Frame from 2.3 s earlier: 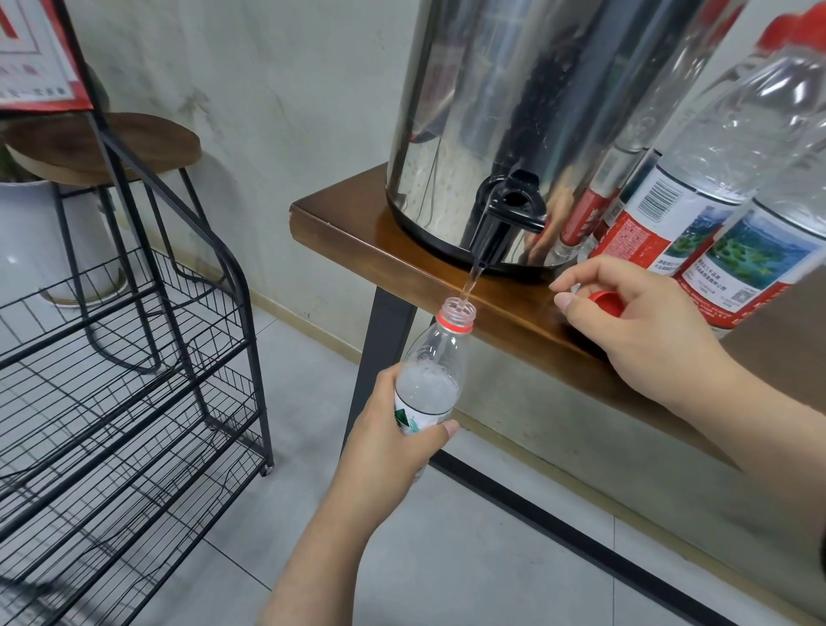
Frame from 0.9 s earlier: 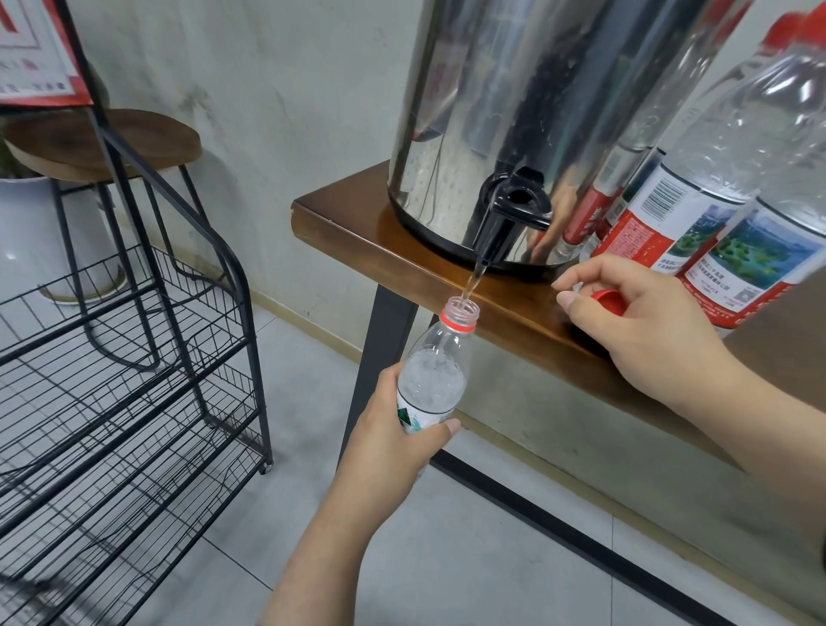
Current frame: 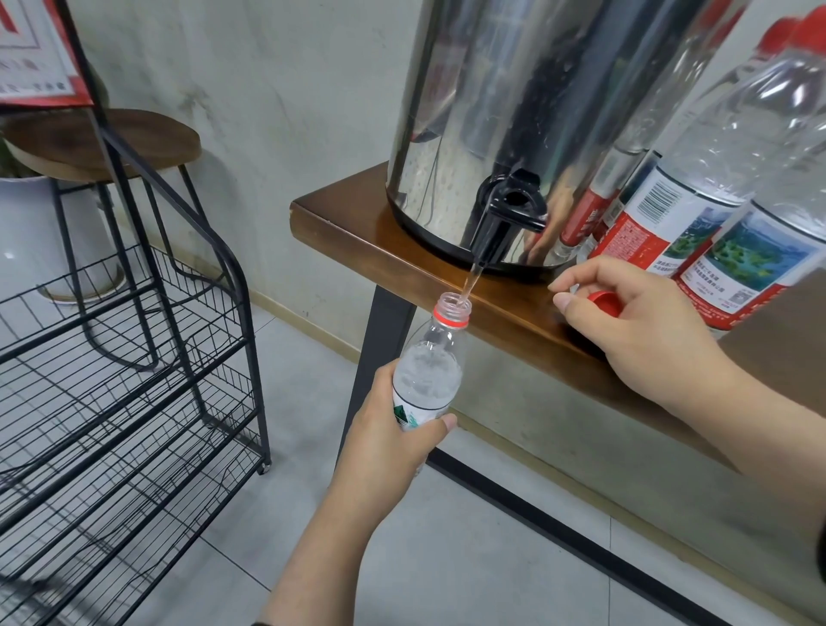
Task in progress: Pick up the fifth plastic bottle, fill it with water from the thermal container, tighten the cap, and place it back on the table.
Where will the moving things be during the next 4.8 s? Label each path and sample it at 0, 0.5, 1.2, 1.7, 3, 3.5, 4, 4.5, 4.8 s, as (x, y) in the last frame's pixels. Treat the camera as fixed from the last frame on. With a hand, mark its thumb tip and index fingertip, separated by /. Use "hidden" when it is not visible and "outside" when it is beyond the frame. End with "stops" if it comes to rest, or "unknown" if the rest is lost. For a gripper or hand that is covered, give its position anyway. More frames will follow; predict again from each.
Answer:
red bottle cap: (604, 303) (605, 304) (611, 302) (640, 189) (586, 201) (585, 203) (579, 208) (607, 228) (625, 240)
black tap lever: (518, 205) (518, 205) (518, 205) (518, 205) (518, 205) (518, 205) (517, 206) (518, 198) (543, 140)
right hand: (554, 297)/(551, 295) (555, 296)/(553, 296) (558, 293)/(556, 292) (547, 178)/(531, 138) (491, 222)/(472, 188) (488, 233)/(476, 186) (495, 221)/(478, 190) (503, 194)/(490, 184) (542, 97)/(545, 156)

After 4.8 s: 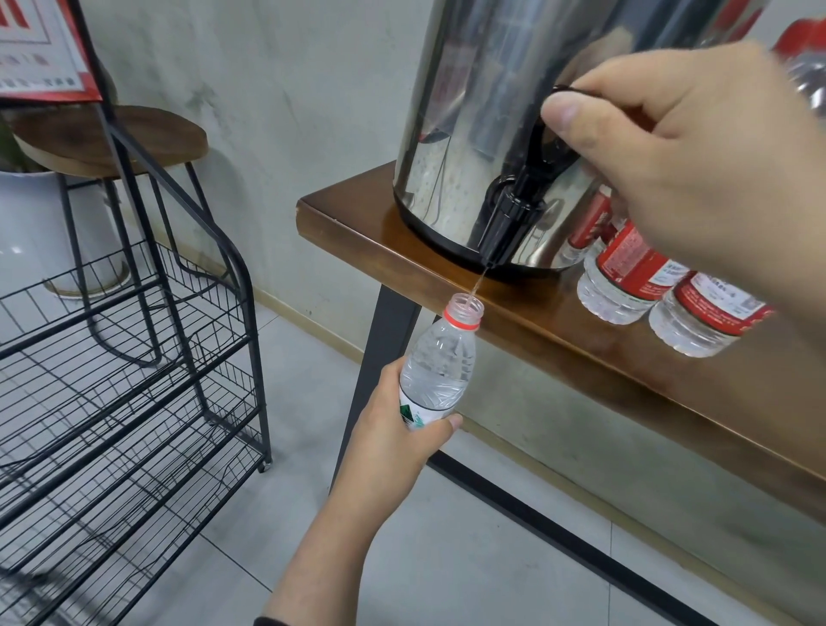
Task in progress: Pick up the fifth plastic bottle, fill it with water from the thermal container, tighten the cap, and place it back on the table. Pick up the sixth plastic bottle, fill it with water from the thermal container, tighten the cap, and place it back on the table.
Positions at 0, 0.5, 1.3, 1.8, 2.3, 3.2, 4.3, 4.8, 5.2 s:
clear plastic bottle with red and white label: (435, 379) (436, 388) (455, 418) (495, 426) (775, 573) outside outside stops
red bottle cap: (639, 243) (669, 264) (505, 334) (610, 319) outside outside outside stops
red bottle cap: hidden hidden hidden hidden outside outside outside outside (727, 287)
left hand: (458, 420)/(426, 365) (460, 430)/(432, 374) (476, 460)/(459, 392) (512, 488)/(501, 412) outside/(793, 498) outside outside outside outside/(588, 427)
right hand: (556, 96)/(556, 156) (679, 229)/(615, 222) (479, 346)/(471, 308) (579, 354)/(544, 300) outside outside outside outside (760, 180)/(737, 306)

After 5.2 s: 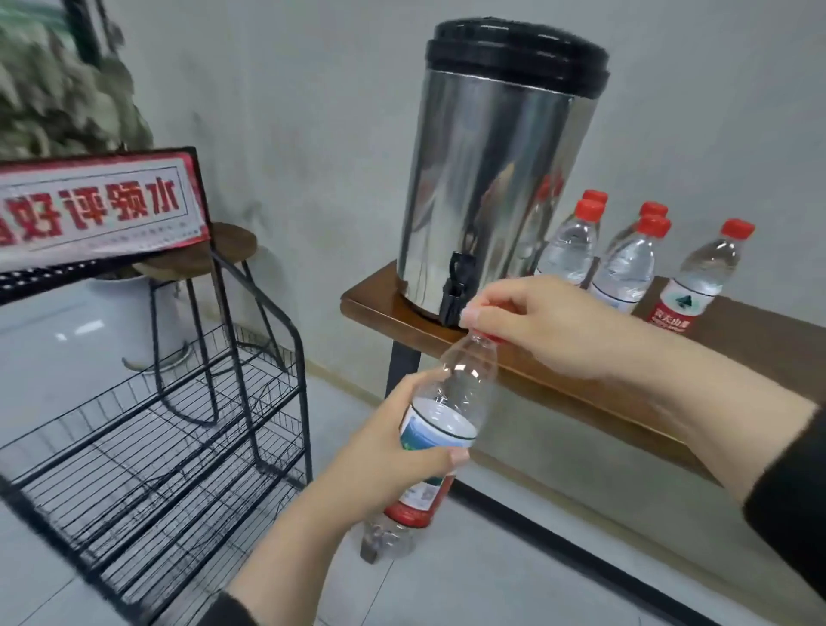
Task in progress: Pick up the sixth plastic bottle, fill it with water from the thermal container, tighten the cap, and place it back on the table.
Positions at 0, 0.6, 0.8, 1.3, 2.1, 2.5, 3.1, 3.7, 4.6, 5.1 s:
black tap lever: (462, 270) (462, 270) (462, 263) (464, 265) (459, 286) (456, 297) stops
clear plastic bottle with red and white label: (430, 445) (416, 394) (421, 386) stops
red bottle cap: (488, 330) (491, 275) (492, 262) hidden hidden (528, 316) (513, 341) stops
left hand: (463, 458)/(453, 378) (435, 417)/(417, 369) (441, 406)/(421, 360) (450, 411)/(426, 364) stops
right hand: (459, 310)/(471, 336) (485, 234)/(485, 259) (447, 267)/(467, 276) (443, 270)/(448, 278) (444, 284)/(438, 267) (490, 306)/(483, 292) (484, 337)/(473, 337) stops

